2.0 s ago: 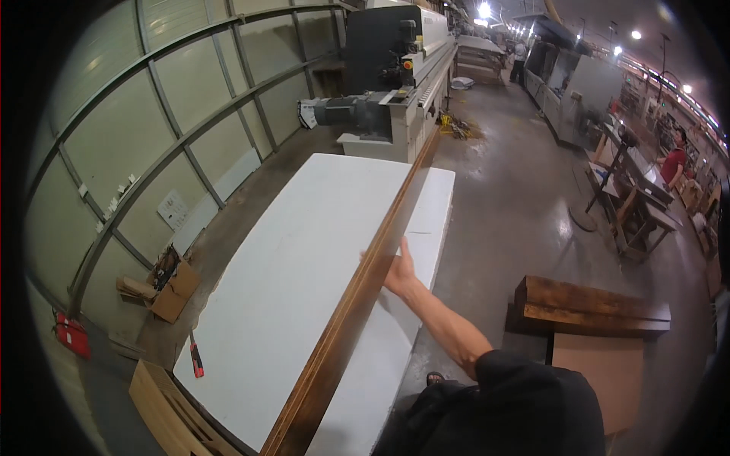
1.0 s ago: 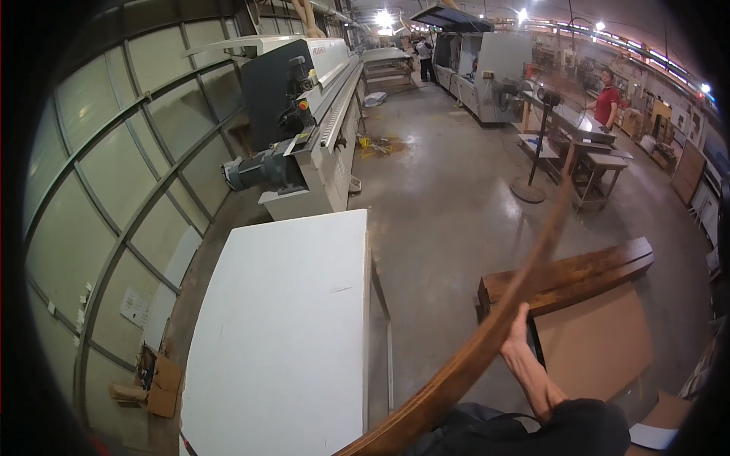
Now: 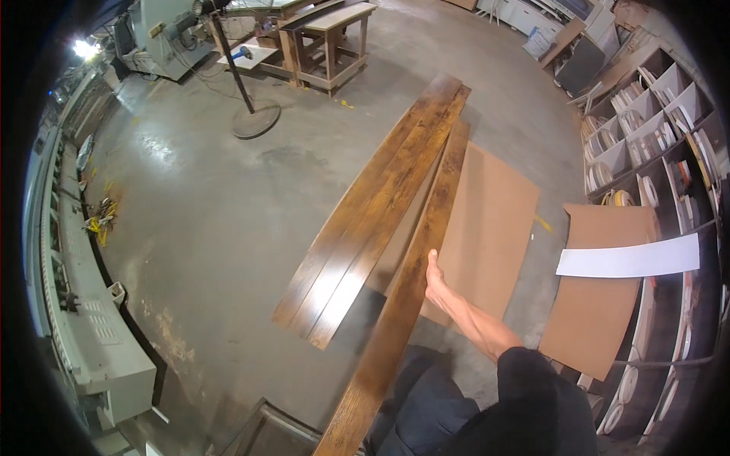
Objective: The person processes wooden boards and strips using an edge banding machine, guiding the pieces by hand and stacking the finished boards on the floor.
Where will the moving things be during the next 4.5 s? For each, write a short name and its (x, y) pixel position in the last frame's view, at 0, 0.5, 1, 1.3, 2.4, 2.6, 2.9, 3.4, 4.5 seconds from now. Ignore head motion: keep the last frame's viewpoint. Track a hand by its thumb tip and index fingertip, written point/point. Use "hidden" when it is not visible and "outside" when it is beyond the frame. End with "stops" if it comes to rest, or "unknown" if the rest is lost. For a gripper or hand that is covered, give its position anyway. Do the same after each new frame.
bunch of long brown wood-grain boards: (413, 279) (399, 247) (390, 264) (392, 260) (397, 236) (388, 210) stops
left hand: outside (298, 416)/(299, 423) (317, 349)/(317, 355) (320, 339)/(319, 345) (331, 350)/(327, 355) (355, 366)/(347, 373) (397, 377)/(390, 374) (365, 454)/(363, 453) outside
right hand: (433, 251)/(425, 262) (419, 219)/(418, 228) (408, 216)/(410, 219) (413, 208)/(414, 213) (387, 268)/(386, 269) (357, 312)/(355, 313) (370, 363)/(367, 364) (444, 356)/(446, 358) (424, 376)/(425, 378)

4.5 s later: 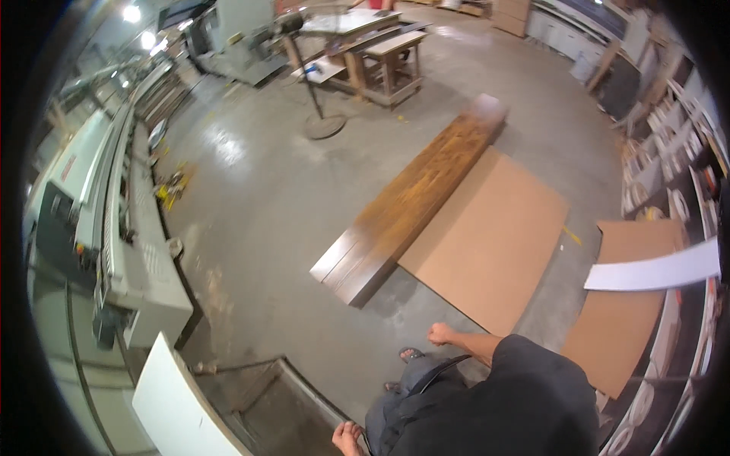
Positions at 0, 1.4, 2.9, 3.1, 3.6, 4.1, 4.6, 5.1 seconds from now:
long narrow brown wood-grain board: hidden (92, 343) (92, 343) (92, 343) (98, 363) (105, 385) (111, 411) (162, 444)
left hand: (349, 423)/(350, 422) outside/(263, 450) (163, 436)/(175, 435) (158, 439)/(173, 437) (173, 452)/(176, 447) outside outside outside
right hand: (428, 338)/(430, 341) (277, 390)/(279, 387) (196, 419)/(197, 420) (197, 420)/(198, 420) (195, 421)/(198, 420) (184, 408)/(188, 409) (145, 396)/(150, 398) (140, 379)/(143, 380)

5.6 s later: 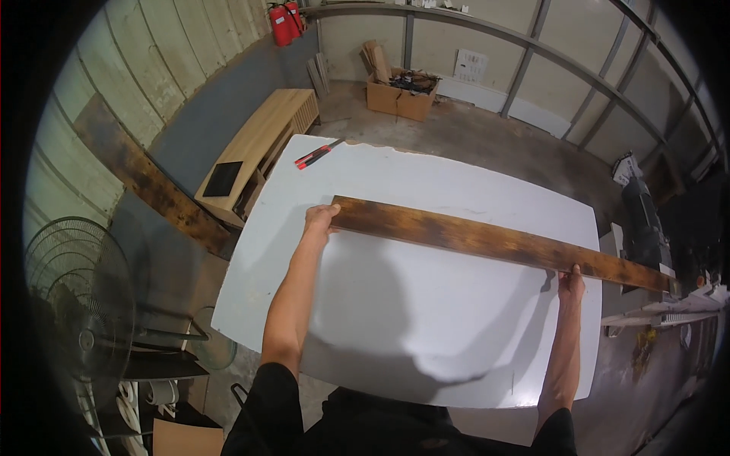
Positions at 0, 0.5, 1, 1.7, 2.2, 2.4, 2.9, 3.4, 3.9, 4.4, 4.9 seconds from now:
long narrow brown wood-grain board: (508, 244) (463, 270) (359, 318) (499, 334) (512, 360) (515, 358) (519, 360) (528, 356) (535, 362) (554, 367) (567, 373)
left hand: (338, 205)/(336, 208) (243, 218)/(234, 225) (178, 264)/(189, 267) (217, 236)/(221, 240) (242, 222)/(242, 225) (244, 220)/(243, 222) (245, 224)/(247, 217) (359, 326)/(354, 314) (357, 323)/(350, 311) (383, 338)/(387, 320) (426, 386)/(439, 381)
right hand: (576, 265)/(574, 259) (496, 282)/(494, 283) (441, 336)/(431, 333) (460, 335)/(459, 324) (432, 342)/(437, 343) (424, 341)/(436, 341) (423, 343)/(435, 336) (427, 341)/(439, 337) (529, 362)/(551, 359) (533, 365)/(545, 366) (531, 360)/(544, 363)

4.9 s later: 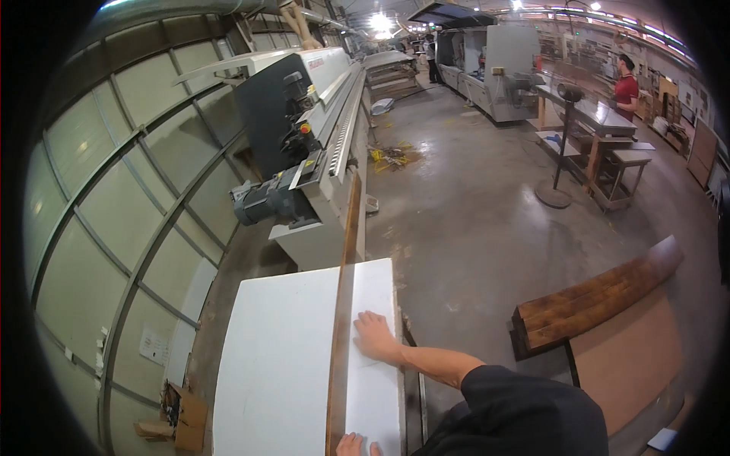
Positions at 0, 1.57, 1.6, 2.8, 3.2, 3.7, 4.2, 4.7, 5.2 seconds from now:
long narrow brown wood-grain board: (341, 319) (339, 306) (339, 308) (344, 302) (342, 303) (343, 304) (342, 312) (343, 306) (343, 306)
left hand: (373, 444)/(363, 437) (377, 438)/(361, 430) (377, 437)/(361, 430) (335, 426)/(305, 420) (339, 423)/(330, 424) stops

